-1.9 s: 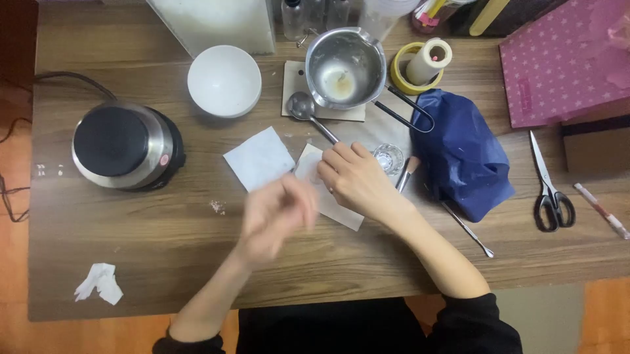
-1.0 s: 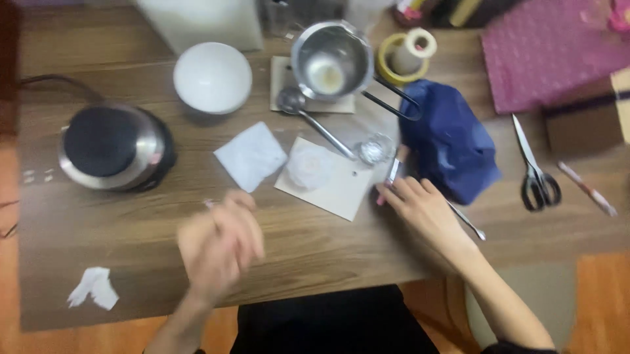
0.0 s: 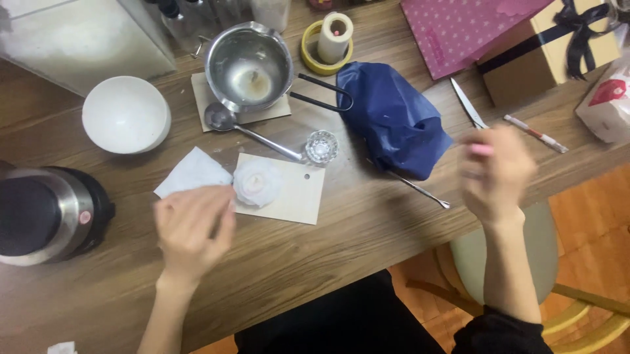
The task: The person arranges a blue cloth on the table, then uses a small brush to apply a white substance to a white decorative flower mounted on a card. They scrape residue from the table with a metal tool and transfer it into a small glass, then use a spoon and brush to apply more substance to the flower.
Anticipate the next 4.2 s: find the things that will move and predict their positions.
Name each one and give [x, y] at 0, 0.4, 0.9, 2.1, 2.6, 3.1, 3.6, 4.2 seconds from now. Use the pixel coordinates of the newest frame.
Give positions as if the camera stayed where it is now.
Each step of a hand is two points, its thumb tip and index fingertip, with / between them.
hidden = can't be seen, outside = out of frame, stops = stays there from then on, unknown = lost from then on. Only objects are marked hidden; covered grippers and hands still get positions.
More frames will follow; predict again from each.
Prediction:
blue cloth: [394, 118] [400, 130] [290, 139] [350, 191] [437, 202] [394, 174] stops
pink-handled brush: [478, 149] [464, 139] [417, 299] [534, 149] [592, 135] [491, 131] [419, 205] [362, 254]
left hand: [232, 204]/[237, 196] [317, 217]/[323, 207] [297, 211]/[278, 163] [258, 276]/[225, 240] [303, 252]/[305, 236] [363, 258]/[371, 217] [370, 237]/[375, 191] [338, 247]/[350, 232]
right hand: [484, 157]/[465, 142] [430, 123]/[441, 127] [346, 256]/[350, 246] [500, 118]/[485, 119] [539, 121]/[549, 96] [479, 112]/[463, 124] [413, 197]/[411, 202] [362, 275]/[356, 241]

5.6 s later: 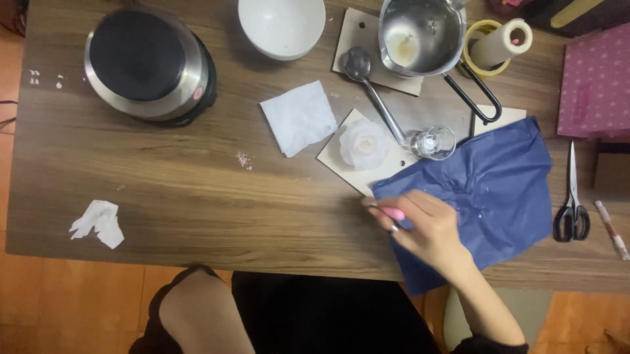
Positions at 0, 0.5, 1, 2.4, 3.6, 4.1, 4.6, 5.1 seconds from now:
blue cloth: [471, 195] [471, 195] [471, 195] [455, 202] [471, 196] [463, 200] [481, 215] [495, 199]
pink-handled brush: [385, 209] [379, 222] [356, 215] [492, 185] [463, 198] [497, 174] [564, 176] [439, 217]
left hand: [304, 301]/[358, 244] [307, 147]/[311, 132] [338, 161]/[344, 127] [327, 152]/[331, 136] stops
right hand: [373, 211]/[375, 208] [377, 228]/[379, 227] [359, 229]/[346, 214] [462, 177]/[471, 171] [418, 200]/[426, 190] [458, 162]/[458, 151] [518, 165]/[521, 159] [432, 214]/[423, 215]

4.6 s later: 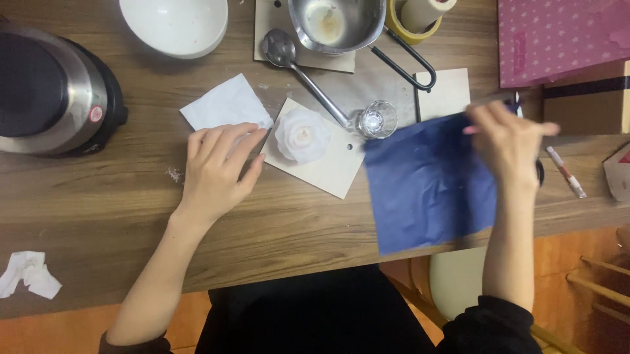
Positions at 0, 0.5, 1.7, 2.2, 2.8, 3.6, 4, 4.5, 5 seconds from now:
blue cloth: [438, 182] [451, 163] stops
pink-handled brush: [510, 129] [391, 196] [357, 223] [299, 195] [282, 191] [275, 229] [364, 200] [363, 164] [370, 188]
folded white tissue: [226, 108] [226, 108] [231, 111] [168, 110] [85, 118] [95, 215] stops
white decorative flower: [302, 135] [302, 135] [302, 135] [302, 135] [302, 135] [302, 135] [302, 135] [303, 136] [321, 168]
pale wooden card with holes: [314, 148] [314, 148] [314, 148] [314, 148] [314, 148] [314, 148] [314, 148] [315, 149] [329, 180]
left hand: [260, 149]/[263, 132] [263, 152]/[263, 132] [246, 146]/[238, 119] [110, 119]/[120, 111] [33, 174]/[35, 114] [158, 217]/[126, 194] [238, 197]/[233, 157] [271, 184]/[268, 151] [288, 203]/[288, 169]
right hand: [467, 124]/[468, 118] [382, 194]/[376, 195] [332, 224]/[349, 227] [289, 207]/[288, 199] [274, 197]/[272, 193] [263, 232]/[274, 231] [354, 191]/[346, 196] [365, 163]/[365, 157] [375, 194]/[379, 191]

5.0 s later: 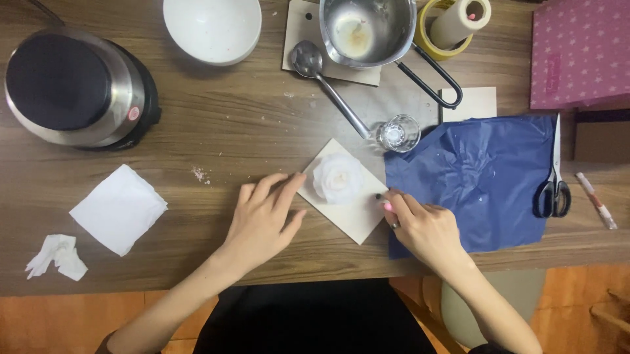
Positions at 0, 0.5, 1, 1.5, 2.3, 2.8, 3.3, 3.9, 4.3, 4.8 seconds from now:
blue cloth: [471, 181] [471, 181] [471, 181] [471, 181] [525, 218] [525, 192] stops
pink-handled brush: [385, 203] [467, 212] [294, 163] [276, 161] [269, 165] stops
white decorative flower: [338, 179] [347, 195] stops
pale wooden card with holes: [345, 191] [355, 206] stops
pale wooden card with holes: [469, 104] [469, 104] [469, 104] [469, 104] [469, 104] [469, 104] [469, 104] [469, 104] [469, 104] [473, 120]
thin metal tool: hidden hidden hidden hidden [471, 197] [466, 194] [471, 186] [445, 150] [453, 145] [475, 148]
left hand: [302, 211]/[305, 177] [314, 207]/[318, 180] [301, 164]/[318, 179] [285, 163]/[296, 175] [278, 169]/[285, 188] [277, 168]/[288, 178] [281, 172]/[283, 194] [281, 174]/[294, 186] [279, 171]/[293, 181] [278, 170]/[292, 181]
right hand: [390, 209]/[394, 206] [449, 214]/[449, 208] [398, 209]/[378, 204] [478, 189]/[482, 173] [552, 180]/[587, 199] [466, 202]/[478, 208] [463, 187]/[464, 193] [448, 161]/[447, 137] [457, 148]/[456, 131] [438, 136]/[458, 124]

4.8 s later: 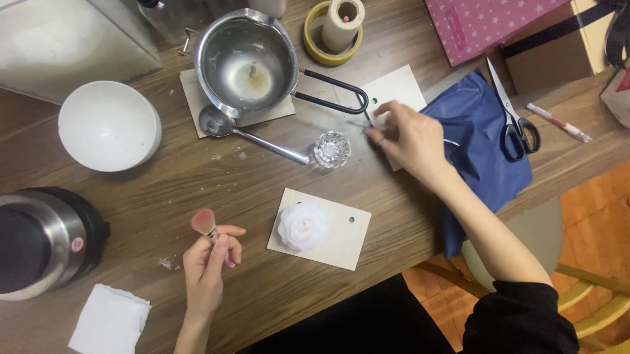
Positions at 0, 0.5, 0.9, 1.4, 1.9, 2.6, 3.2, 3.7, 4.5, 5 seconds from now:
pale wooden card with holes: [396, 103] [425, 84] [426, 77] stops
thin metal tool: [404, 133] [402, 110] [411, 99] [406, 103] stops
right hand: [369, 132]/[381, 114] [379, 103]/[380, 105] [378, 99]/[376, 99] [368, 101]/[374, 105] [368, 103]/[378, 107] [366, 105]/[380, 110] [368, 99]/[380, 105] [367, 102]/[380, 108] [368, 99]/[377, 105] [366, 104]/[375, 109]

